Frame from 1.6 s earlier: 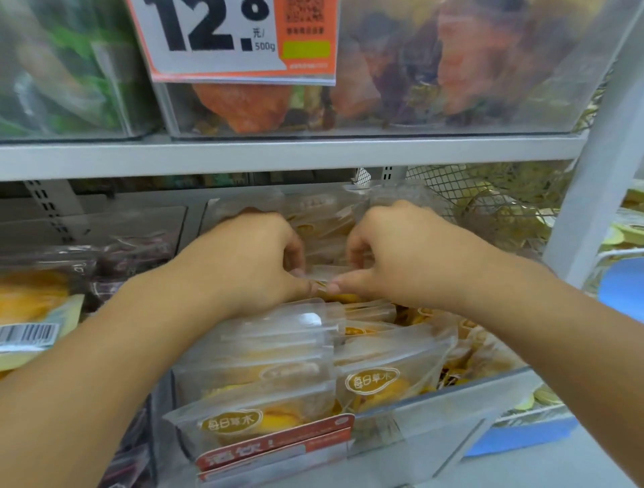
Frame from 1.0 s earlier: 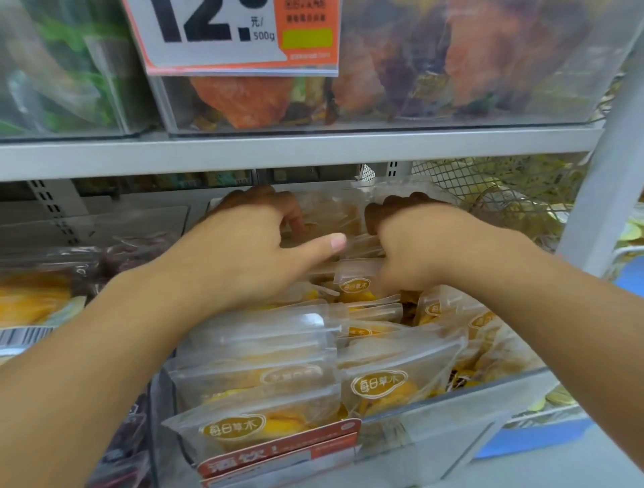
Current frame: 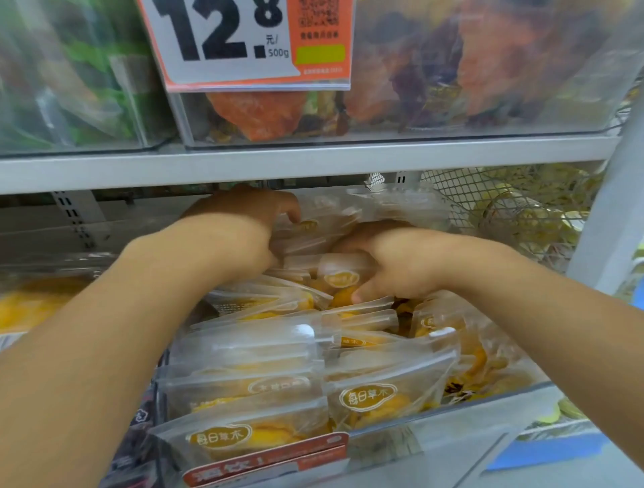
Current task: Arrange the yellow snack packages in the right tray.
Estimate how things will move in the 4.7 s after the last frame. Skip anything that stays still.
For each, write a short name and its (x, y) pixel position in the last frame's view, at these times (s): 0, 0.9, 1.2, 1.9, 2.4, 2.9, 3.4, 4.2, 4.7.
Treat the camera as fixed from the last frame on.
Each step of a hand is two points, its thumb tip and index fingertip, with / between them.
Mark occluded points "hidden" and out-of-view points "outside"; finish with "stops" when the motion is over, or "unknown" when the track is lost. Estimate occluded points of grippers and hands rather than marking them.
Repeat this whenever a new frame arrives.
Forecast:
clear dried mango pouch with oval logo: (344, 282) (353, 279) (361, 286) (362, 300) stops
clear dried mango pouch: hidden hidden hidden hidden (315, 229) (312, 217) (327, 236) (332, 251) (345, 250)
left hand: (283, 261)/(303, 222) (320, 273)/(308, 218) (331, 276)/(313, 216) (348, 272)/(313, 210) (337, 233)/(299, 209) (319, 242)/(316, 252) (324, 248)/(317, 250) (304, 247)/(335, 236) (317, 252)/(294, 262)
right hand: (348, 296)/(338, 256) (348, 284)/(338, 230) (336, 294)/(346, 192) (319, 243)/(333, 213) (341, 232)/(335, 243) (315, 236)/(308, 195) (330, 232)/(339, 203) (333, 248)/(345, 252) (371, 245)/(360, 240)

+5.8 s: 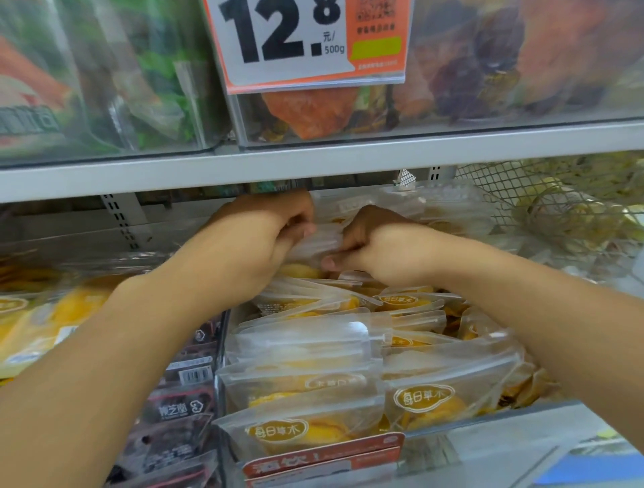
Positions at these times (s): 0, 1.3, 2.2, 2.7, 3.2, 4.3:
clear dried mango pouch with oval logo: (404, 301) (404, 301) (404, 301) (410, 303) (385, 280) (352, 275)
clear dried mango pouch: (411, 321) (411, 321) (411, 321) (411, 321) (411, 321) (408, 301)
left hand: (312, 226)/(305, 233) (391, 260)/(375, 259) (376, 240)/(370, 242) (399, 308)/(393, 286) (346, 266)/(338, 265) (349, 286)/(345, 272)
right hand: (319, 261)/(345, 276) (425, 251)/(424, 232) (404, 275)/(420, 253) (418, 316)/(413, 295) (396, 254)/(386, 264) (393, 262)/(418, 228)

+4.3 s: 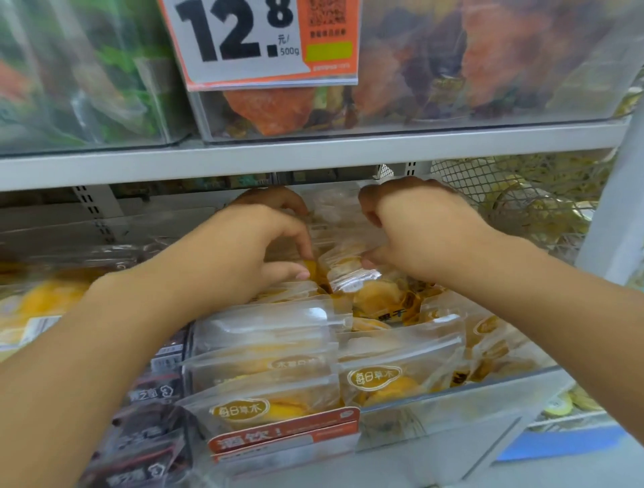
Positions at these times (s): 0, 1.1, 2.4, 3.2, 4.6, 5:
clear dried mango pouch: (372, 290) (358, 273) (368, 292) (356, 356) hidden hidden
clear dried mango pouch with oval logo: (390, 375) (390, 375) (390, 375) (393, 341) (403, 366) (403, 366)
left hand: (317, 276)/(313, 263) (336, 292)/(328, 285) (365, 264)/(343, 261) (376, 351)/(354, 297) (479, 358)/(433, 239) (484, 287)/(394, 238)
right hand: (361, 254)/(382, 221) (380, 269)/(421, 250) (376, 244)/(373, 242) (398, 313)/(420, 291) (493, 331)/(457, 234) (427, 255)/(433, 236)

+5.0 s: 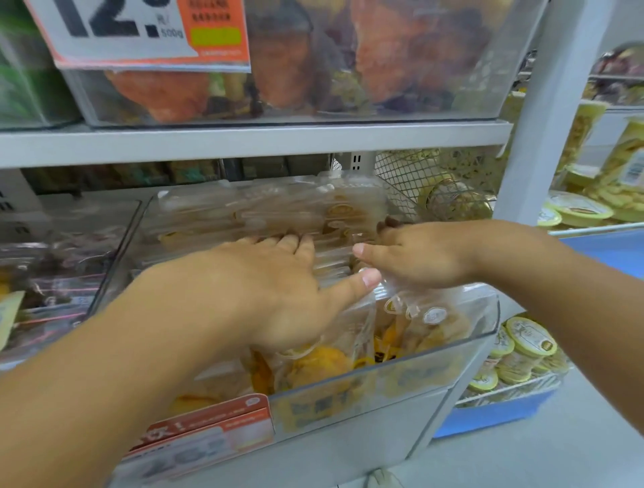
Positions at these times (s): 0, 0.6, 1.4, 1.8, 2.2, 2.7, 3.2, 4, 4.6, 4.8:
clear dried mango pouch with oval logo: hidden hidden (203, 260) (201, 252) (230, 251) (205, 267) (215, 271) (191, 262) (180, 260) (181, 253)
left hand: (384, 271)/(320, 230) (292, 228)/(256, 244) (182, 255)/(189, 229) (194, 257)/(171, 235) (217, 263)/(209, 268) (211, 299)/(216, 257) (203, 262)/(195, 251) (195, 243)/(157, 246) (171, 245)/(155, 254) (169, 243)/(157, 252)
right hand: (349, 245)/(363, 228) (326, 236)/(333, 240) (212, 251)/(201, 215) (238, 240)/(233, 236) (268, 242)/(266, 223) (232, 262)/(238, 260) (254, 230)/(253, 219) (221, 277)/(215, 246) (250, 248)/(222, 231) (238, 240)/(218, 232)

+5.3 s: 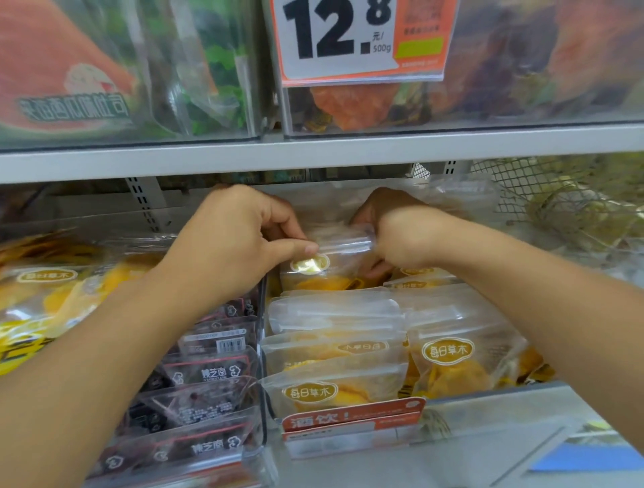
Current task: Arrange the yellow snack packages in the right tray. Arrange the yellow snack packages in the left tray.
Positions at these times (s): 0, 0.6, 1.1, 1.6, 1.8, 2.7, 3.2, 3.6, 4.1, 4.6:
clear dried mango pouch with barcode: (116, 282) (116, 282) (116, 282) (116, 282) (116, 282) (116, 282) (116, 282) (116, 282) (89, 330) (263, 196)
dried mango pouch with bright yellow label: (38, 310) (38, 310) (38, 310) (38, 310) (38, 310) (38, 310) (38, 310) (38, 310) (72, 280) (391, 270)
left hand: (323, 247)/(306, 251) (325, 265)/(310, 263) (322, 248)/(317, 246) (326, 245)/(321, 246) (332, 247)/(331, 260) unknown
right hand: (370, 256)/(348, 248) (332, 259)/(316, 245) (339, 274)/(366, 261) (337, 260)/(326, 260) (322, 243)/(323, 255) (328, 255)/(340, 287) (379, 257)/(345, 245) outside/(51, 255) (125, 294)/(62, 276) (300, 246)/(297, 162)

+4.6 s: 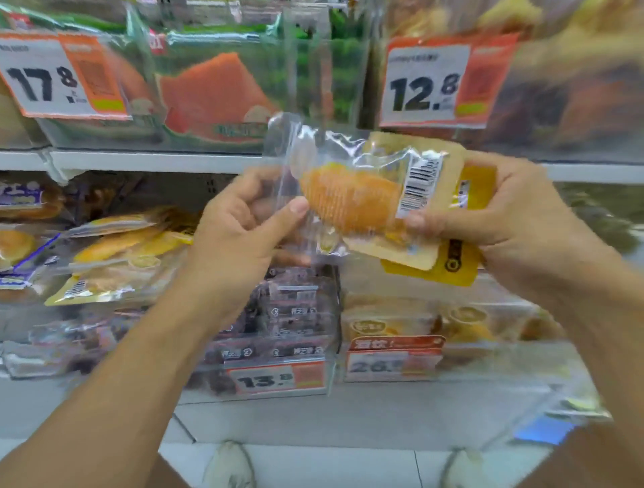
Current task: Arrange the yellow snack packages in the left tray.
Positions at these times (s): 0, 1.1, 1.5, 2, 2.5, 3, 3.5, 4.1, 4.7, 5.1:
clear dried mango pouch with barcode: (362, 196) (425, 245) (437, 252) (453, 243) (507, 240) (481, 256) (468, 271) (483, 270) stops
dried mango pouch with bright yellow label: (448, 247) (491, 250) (471, 253) (465, 278) hidden hidden hidden hidden hidden hidden
left hand: (307, 200)/(307, 181) (402, 219)/(414, 219) (420, 236)/(399, 236) (447, 220)/(441, 218) (502, 222)/(497, 198) (493, 284)/(447, 254) (495, 279)/(452, 284) (522, 290)/(483, 249) (504, 240)/(461, 227) (460, 261)/(449, 255)
right hand: (405, 228)/(397, 181) (491, 232)/(481, 227) (483, 256)/(476, 245) (460, 273)/(469, 281) (500, 255)/(486, 236) (492, 241)/(492, 242) (466, 254)/(464, 266) (510, 240)/(492, 257) (497, 242)/(489, 213) (483, 242)/(473, 229)

